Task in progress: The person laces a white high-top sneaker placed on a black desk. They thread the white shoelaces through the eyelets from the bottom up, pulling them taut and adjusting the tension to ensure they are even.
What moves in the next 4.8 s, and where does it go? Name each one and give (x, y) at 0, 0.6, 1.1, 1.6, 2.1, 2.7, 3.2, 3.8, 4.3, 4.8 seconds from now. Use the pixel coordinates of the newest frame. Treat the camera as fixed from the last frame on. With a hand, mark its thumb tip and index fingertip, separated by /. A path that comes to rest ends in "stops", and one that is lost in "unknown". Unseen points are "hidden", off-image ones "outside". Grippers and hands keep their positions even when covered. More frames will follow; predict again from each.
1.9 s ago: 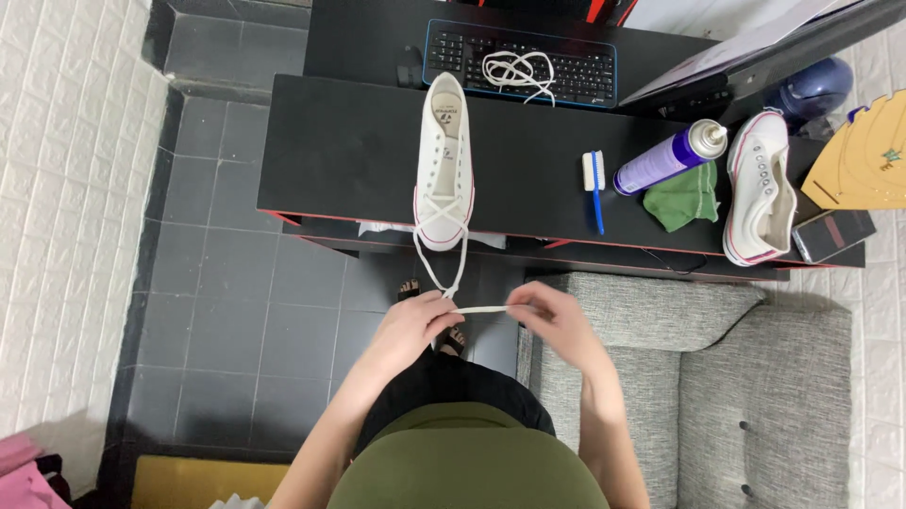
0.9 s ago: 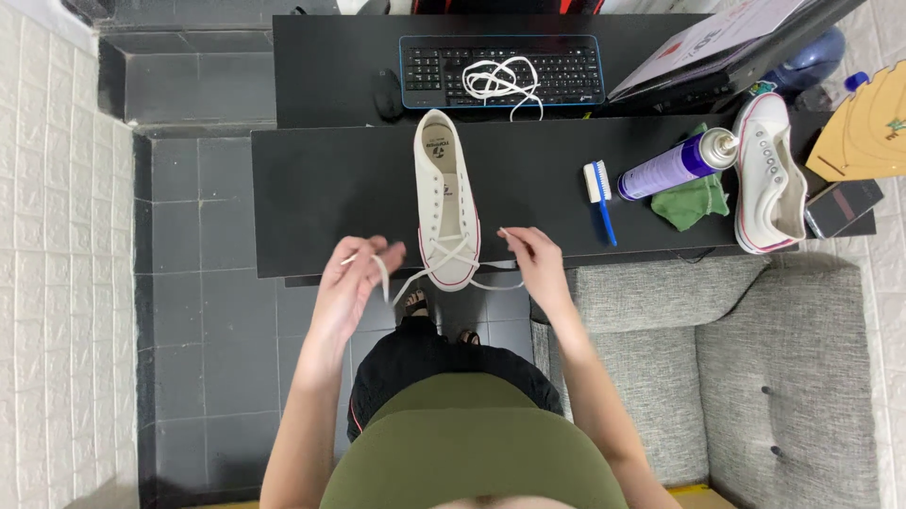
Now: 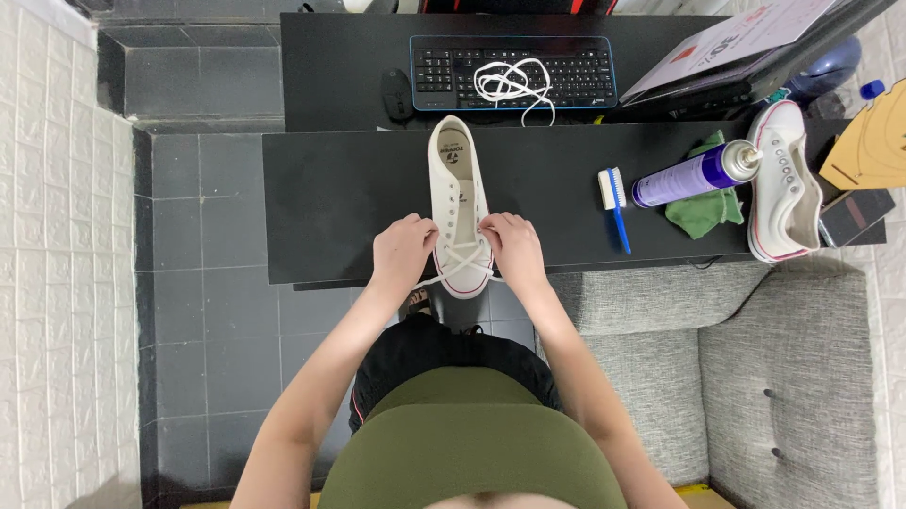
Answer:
left hand: (433, 232)/(431, 236) (447, 234)/(444, 241) (459, 243)/(449, 244) (439, 242)/(441, 229) (444, 240)/(448, 238) (454, 225)/(456, 231) (458, 238)/(463, 243) (448, 239)/(451, 242) (460, 249)/(446, 231) (467, 250)/(460, 230)
right hand: (483, 231)/(481, 231) (483, 234)/(479, 231) (477, 242)/(479, 230) (489, 243)/(480, 226) (484, 235)/(482, 235) (484, 224)/(483, 226) (474, 229)/(474, 227) (469, 239)/(461, 237) (463, 243)/(455, 241) (469, 231)/(463, 232)

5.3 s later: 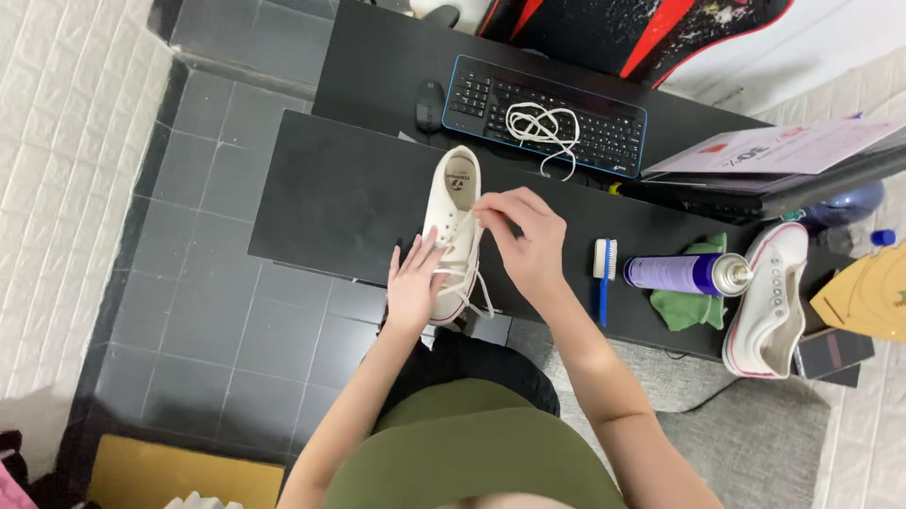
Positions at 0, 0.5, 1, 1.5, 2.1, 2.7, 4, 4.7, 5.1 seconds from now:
white shoelace: (457, 263) (461, 265) (462, 265) (478, 246) (445, 242) (442, 238) (456, 246) (456, 243) (463, 238)
left hand: (452, 271)/(447, 248) (475, 248)/(482, 257) (446, 235)/(458, 260) (445, 167)/(460, 199) (432, 260)/(418, 261) (453, 266)/(449, 249) (473, 249)/(461, 257) (455, 225)/(458, 238) (461, 196)/(467, 209)
right hand: (474, 211)/(470, 212) (462, 206)/(447, 192) (458, 229)/(452, 232) (458, 231)/(457, 237) (489, 270)/(497, 254) (472, 265)/(468, 256) (484, 242)/(485, 207) (473, 251)/(468, 200) (475, 248)/(470, 198)

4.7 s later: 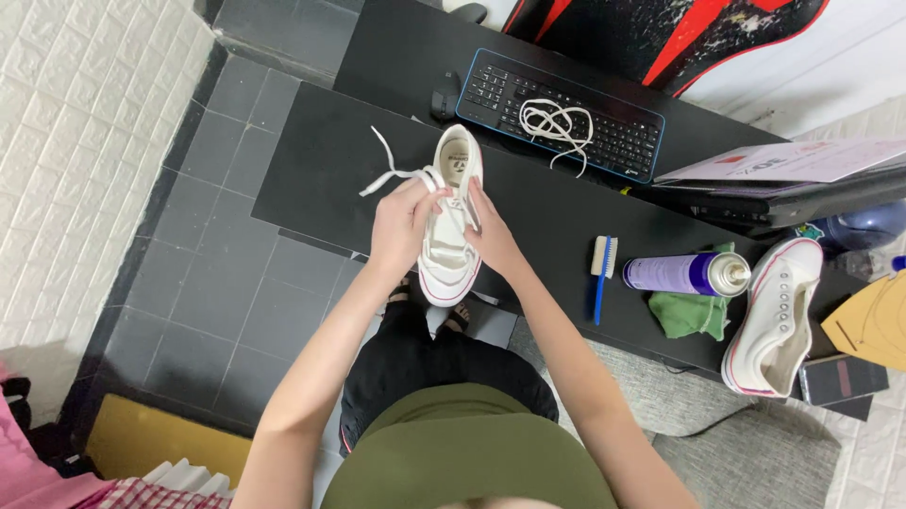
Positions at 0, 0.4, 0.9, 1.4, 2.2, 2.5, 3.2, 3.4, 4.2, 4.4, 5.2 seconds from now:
white shoelace: (442, 206) (445, 196) (445, 197) (450, 210) (462, 211) (439, 196) (452, 184) (450, 186) (449, 188) stops
left hand: (442, 187)/(445, 203) (446, 152)/(452, 168) (450, 150)/(455, 170) (459, 156)/(473, 170) (477, 170)/(493, 183) (464, 247)/(442, 201) (476, 258)/(455, 215) (469, 250)/(459, 227) (454, 232)/(445, 226) (468, 223)/(467, 221) (481, 192)/(480, 209)
right hand: (466, 229)/(466, 177) (469, 226)/(468, 174) (442, 255)/(460, 225) (446, 249)/(446, 243) (448, 218)/(456, 229) (457, 196)/(450, 213) (481, 157)/(483, 172) (463, 171)/(455, 177) (474, 147)/(463, 156) (459, 147)/(445, 156) (425, 275)/(474, 209)

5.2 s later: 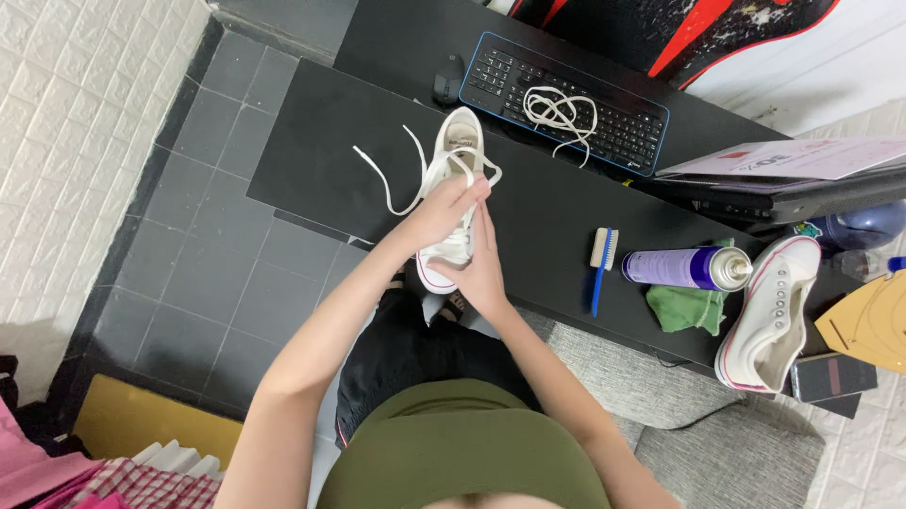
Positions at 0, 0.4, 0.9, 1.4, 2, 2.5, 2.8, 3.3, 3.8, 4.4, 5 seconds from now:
white shoelace: (446, 180) (446, 178) (459, 183) (432, 189) (430, 193) (434, 192) (434, 195) (434, 201) (436, 201) (443, 203) (439, 190)
left hand: (485, 183)/(483, 201) (486, 181)/(476, 202) (481, 169)/(482, 184) (407, 147)/(397, 149) (464, 229)/(458, 222) (474, 230)/(466, 229) (469, 227)/(466, 226) (474, 228)/(471, 225) (473, 230)/(471, 226) (476, 205)/(467, 198) (451, 222)/(450, 212)
right hand: (425, 266)/(476, 200) (418, 265)/(473, 198) (464, 236)/(477, 212) (470, 236)/(460, 232) (475, 237)/(472, 237) (474, 233)/(479, 230) (474, 228)/(481, 230) (474, 233)/(480, 242) (477, 231)/(480, 236) (457, 254)/(475, 235) (457, 254)/(472, 228)

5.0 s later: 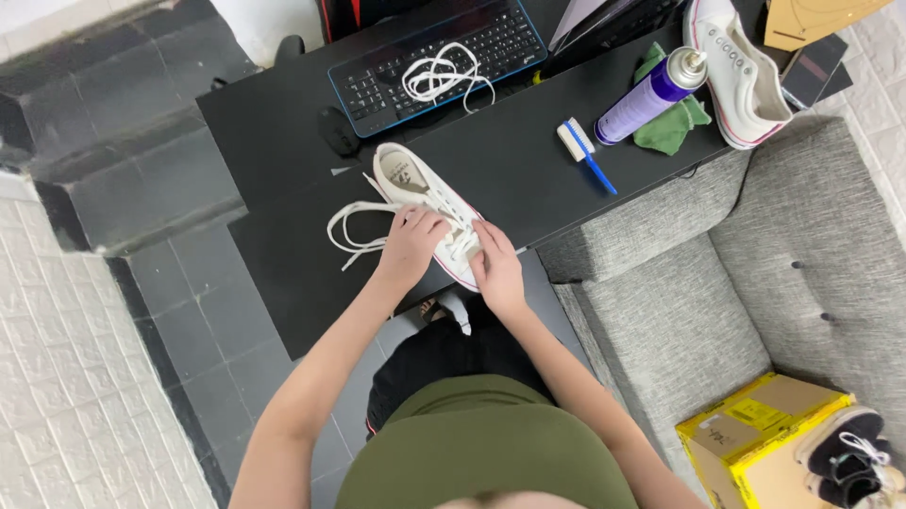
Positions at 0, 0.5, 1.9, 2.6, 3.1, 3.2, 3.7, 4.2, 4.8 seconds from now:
white shoelace: (419, 219) (422, 216) (414, 228) (442, 234) (468, 224) (476, 234) (492, 246) (479, 240) (477, 237)
left hand: (451, 233)/(442, 227) (434, 228)/(429, 226) (446, 242)/(446, 237) (455, 222)/(445, 224) (343, 298)/(356, 305) (290, 350)/(321, 350) (221, 505)/(244, 493) (521, 279)/(539, 276) (506, 280)/(528, 298)
right hand: (480, 250)/(472, 222) (478, 250)/(474, 219) (436, 233)/(426, 216) (476, 266)/(457, 232) (555, 149)/(558, 157) (598, 116)/(602, 129) (750, 58)/(720, 87) (526, 311)/(546, 327) (523, 290)/(509, 283)

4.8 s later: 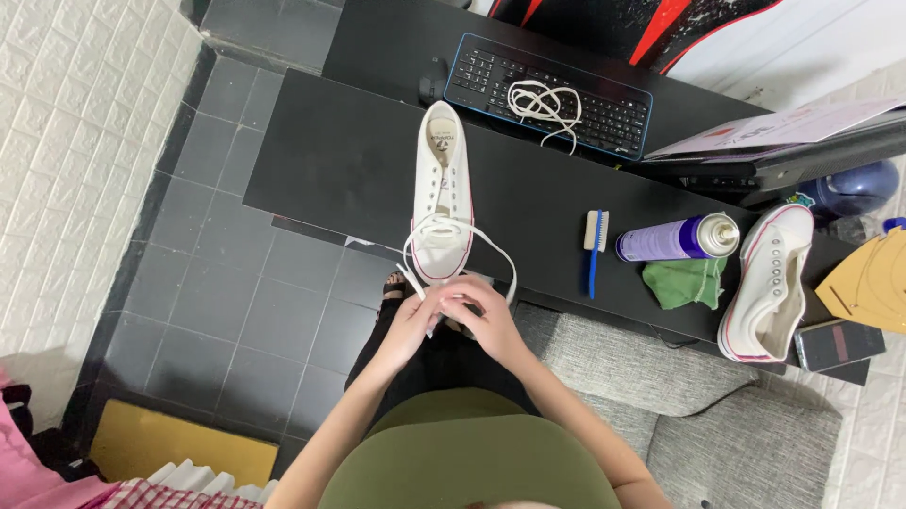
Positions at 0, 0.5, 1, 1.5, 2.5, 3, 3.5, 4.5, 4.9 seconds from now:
left hand: (437, 286)/(441, 313) (448, 291)/(455, 316) (398, 268)/(409, 276) (409, 218)/(408, 219) (431, 212)/(441, 193) (435, 222)/(435, 191) (433, 219)/(429, 214) (449, 203)/(446, 202) (453, 206)/(449, 204)
right hand: (441, 302)/(436, 288) (456, 302)/(454, 295) (501, 250)/(499, 247) (472, 217)/(468, 215) (452, 222)/(451, 201) (465, 219)/(464, 212) (453, 222)/(456, 219) (455, 200)/(454, 197) (460, 217)/(459, 200)

